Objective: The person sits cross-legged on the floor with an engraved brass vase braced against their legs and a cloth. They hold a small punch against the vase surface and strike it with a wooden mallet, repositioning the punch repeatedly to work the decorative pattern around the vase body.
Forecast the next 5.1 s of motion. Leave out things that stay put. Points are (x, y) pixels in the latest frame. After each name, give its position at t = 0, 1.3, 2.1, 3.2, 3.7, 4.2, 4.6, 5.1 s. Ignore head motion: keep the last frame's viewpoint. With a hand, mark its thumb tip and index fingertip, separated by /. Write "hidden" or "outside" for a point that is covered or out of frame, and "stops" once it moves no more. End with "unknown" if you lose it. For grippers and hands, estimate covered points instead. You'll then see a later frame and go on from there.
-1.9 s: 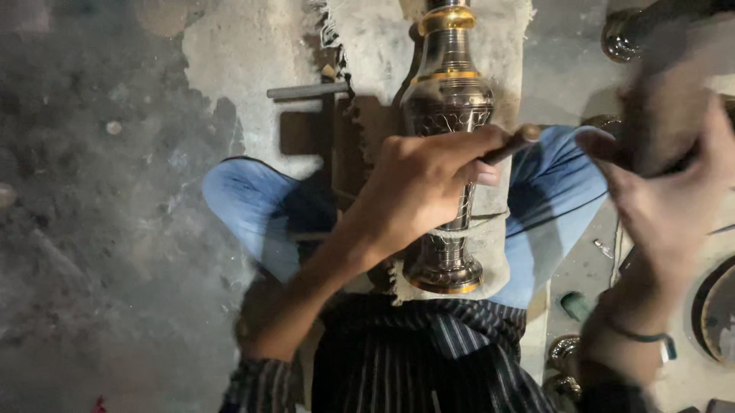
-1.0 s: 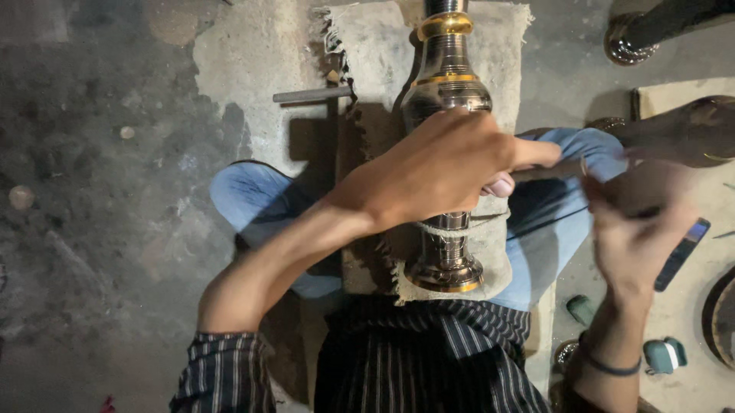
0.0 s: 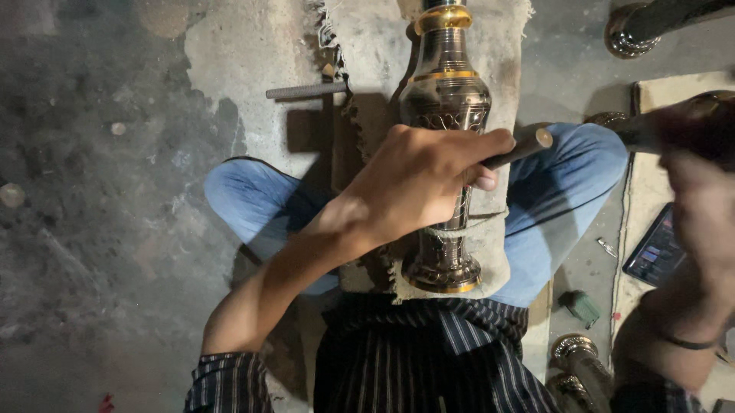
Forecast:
engraved brass vase with gold bands: (444, 122) (444, 122) (439, 153) (441, 143) (453, 122) stops
small metal punch: (513, 151) (337, 186) (399, 204) (414, 162) (441, 148) (449, 144) (454, 142) (476, 137)
wooden mallet stick: (695, 135) (564, 201) (458, 274) (449, 311) (576, 170) (695, 30) (659, 3) (554, 72)
left hand: (492, 171)/(510, 148) (355, 200)/(344, 185) (393, 216)/(401, 200) (437, 176)/(424, 169) (459, 165)/(455, 155) (459, 156)/(456, 137) (457, 154)/(460, 129) (461, 158)/(475, 132)
right hand: (663, 152)/(656, 132) (524, 221)/(549, 217) (478, 264)/(477, 228) (477, 278)/(456, 257) (532, 180)/(552, 180) (585, 110)/(644, 18) (626, 68)/outside (625, 107)/(616, 30)

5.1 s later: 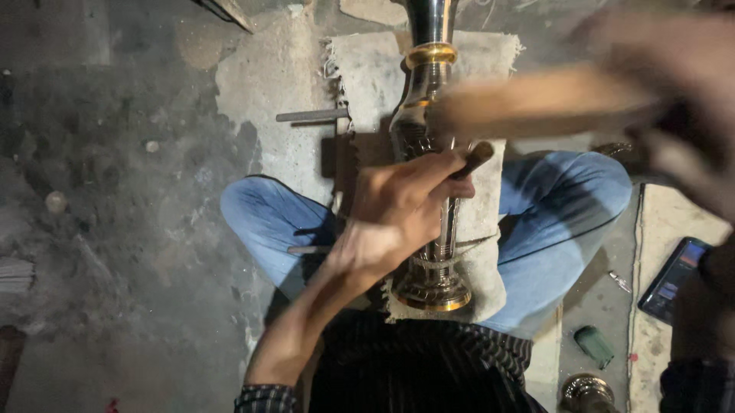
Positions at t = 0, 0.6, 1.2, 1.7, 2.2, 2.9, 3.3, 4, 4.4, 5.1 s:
small metal punch: (471, 162) (508, 171) (507, 207) (413, 165) (418, 184) hidden hidden (489, 170) (510, 183) (429, 179)
wooden mallet stick: (551, 103) (594, 161) (601, 223) (598, 210) (538, 91) (464, 180) (528, 134) (661, 106) (665, 164) (577, 191)
left hand: (457, 182)/(470, 157) (471, 183)/(516, 164) (449, 186)/(521, 187) (427, 185)/(425, 171) (427, 190)/(424, 175) (408, 191)/(406, 177) (441, 197)/(450, 186) (448, 184)/(491, 162) (452, 193)/(515, 163) (437, 194)/(440, 183)
right hand: (624, 138)/(609, 65) (592, 183)/(604, 140) (555, 211)/(616, 204) (549, 210)/(564, 212) (561, 119)/(594, 62) (564, 149)/(468, 101) (610, 148)/(556, 77) (591, 159)/(623, 106) (568, 188)/(618, 153) (538, 204)/(562, 194)

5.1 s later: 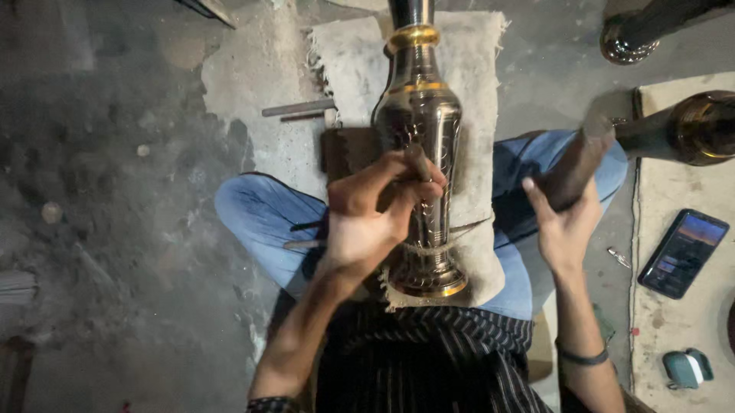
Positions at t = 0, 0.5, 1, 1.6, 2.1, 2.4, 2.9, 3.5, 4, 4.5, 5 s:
small metal punch: (420, 166) (430, 170) (441, 174) (453, 166) (506, 181) (510, 201) (424, 164) (405, 162) (388, 161) (452, 164) (456, 173)
wooden mallet stick: (572, 170) (507, 135) (541, 92) (621, 52) (633, 168) (571, 212) (588, 168) (556, 112) (602, 164) (613, 104) (529, 102)
left hand: (429, 181)/(431, 170) (440, 184)/(445, 171) (446, 184)/(446, 173) (432, 189)/(453, 161) (439, 185)/(505, 165) (481, 188)/(521, 187) (433, 184)/(433, 174) (444, 182)/(459, 163) (413, 181)/(403, 168) (446, 184)/(454, 158) (442, 191)/(456, 173)
right hand: (533, 185)/(557, 175) (590, 134)/(549, 62) (591, 120)/(528, 41) (591, 141)/(554, 62) (565, 176)/(625, 151) (533, 206)/(580, 186) (523, 181)/(556, 162) (587, 134)/(566, 75) (541, 166)/(574, 153) (536, 172)/(569, 157) (562, 135)/(534, 75)

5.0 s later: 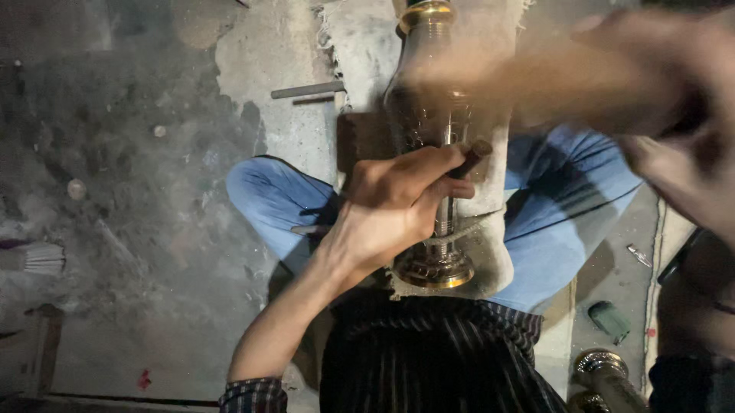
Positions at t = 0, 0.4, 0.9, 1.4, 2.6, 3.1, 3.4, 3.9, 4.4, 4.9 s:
small metal punch: (469, 161) (482, 163) (478, 165) (482, 160) (483, 158) (481, 158) (487, 164) (369, 223) (391, 171) (490, 168)
wooden mallet stick: (551, 86) (633, 89) (558, 122) (653, 77) (570, 194) (647, 125) (676, 67) (481, 154) (665, 124) (661, 111)
left hand: (453, 180)/(469, 161) (449, 186)/(474, 154) (464, 181)/(470, 156) (454, 184)/(475, 155) (469, 179)/(495, 160) (462, 178)/(475, 153) (458, 176)/(481, 155) (434, 208)/(439, 199) (423, 197)/(409, 180) (478, 182)/(499, 161)
right hand: (585, 122)/(558, 57) (615, 141)/(600, 77) (614, 160)/(592, 89) (603, 154)/(629, 72) (547, 215)/(577, 198) (609, 166)/(621, 144) (636, 155)/(606, 85) (591, 134)/(516, 73) (591, 161)/(633, 141) (580, 141)/(600, 138)

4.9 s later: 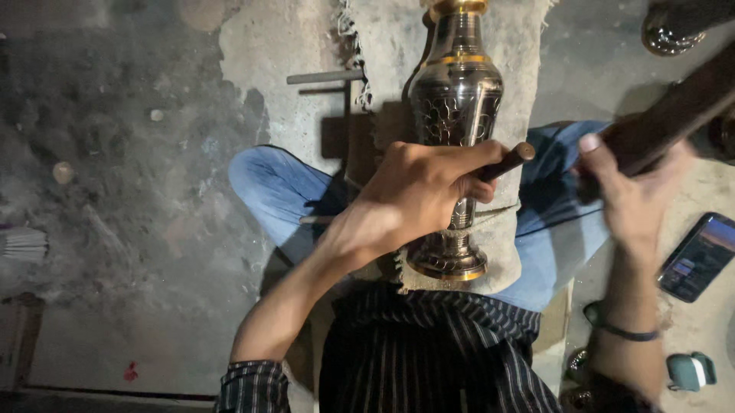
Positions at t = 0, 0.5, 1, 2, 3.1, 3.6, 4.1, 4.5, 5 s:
small metal punch: (502, 165) (488, 167) (470, 169) (513, 181) (516, 166) (515, 175) (505, 180) (482, 180) (437, 189)
wooden mallet stick: (666, 117) (551, 127) (530, 115) (626, 148) (638, 176) (653, 139) (730, 130) (670, 124) (473, 128)
left hand: (488, 178)/(512, 158) (449, 192)/(486, 162) (463, 185)/(469, 154) (480, 191)/(510, 176) (500, 177)/(521, 159) (494, 190)/(520, 170) (489, 195)/(509, 176) (460, 192)/(484, 171) (441, 198)/(452, 201)
right hand: (586, 143)/(605, 141) (594, 155)/(575, 85) (602, 139)/(551, 63) (615, 161)/(683, 104) (573, 189)/(600, 174) (645, 158)/(650, 147) (641, 170)/(655, 143) (602, 155)/(599, 104) (554, 139)/(484, 99)

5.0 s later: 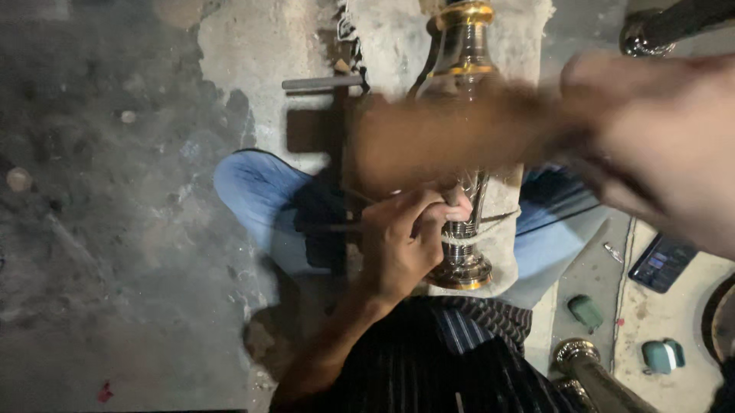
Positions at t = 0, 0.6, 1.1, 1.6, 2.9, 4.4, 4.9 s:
small metal punch: (434, 195) (457, 198) (500, 201) (524, 220) (519, 208) (432, 205) (415, 211)
wooden mallet stick: (471, 135) (520, 117) (600, 178) (625, 231) (711, 198) (450, 151) (379, 159)
left hand: (438, 204)/(450, 208) (452, 203)/(464, 206) (468, 214)/(482, 213) (473, 205)/(531, 217) (477, 206)/(518, 201) (433, 208)/(430, 205) (446, 213)/(428, 209)
right hand: (549, 147)/(483, 107) (553, 160)/(538, 87) (674, 226)/(649, 130) (635, 243)/(663, 215) (683, 199)/(694, 179) (551, 121)/(456, 88) (527, 117)/(445, 95)

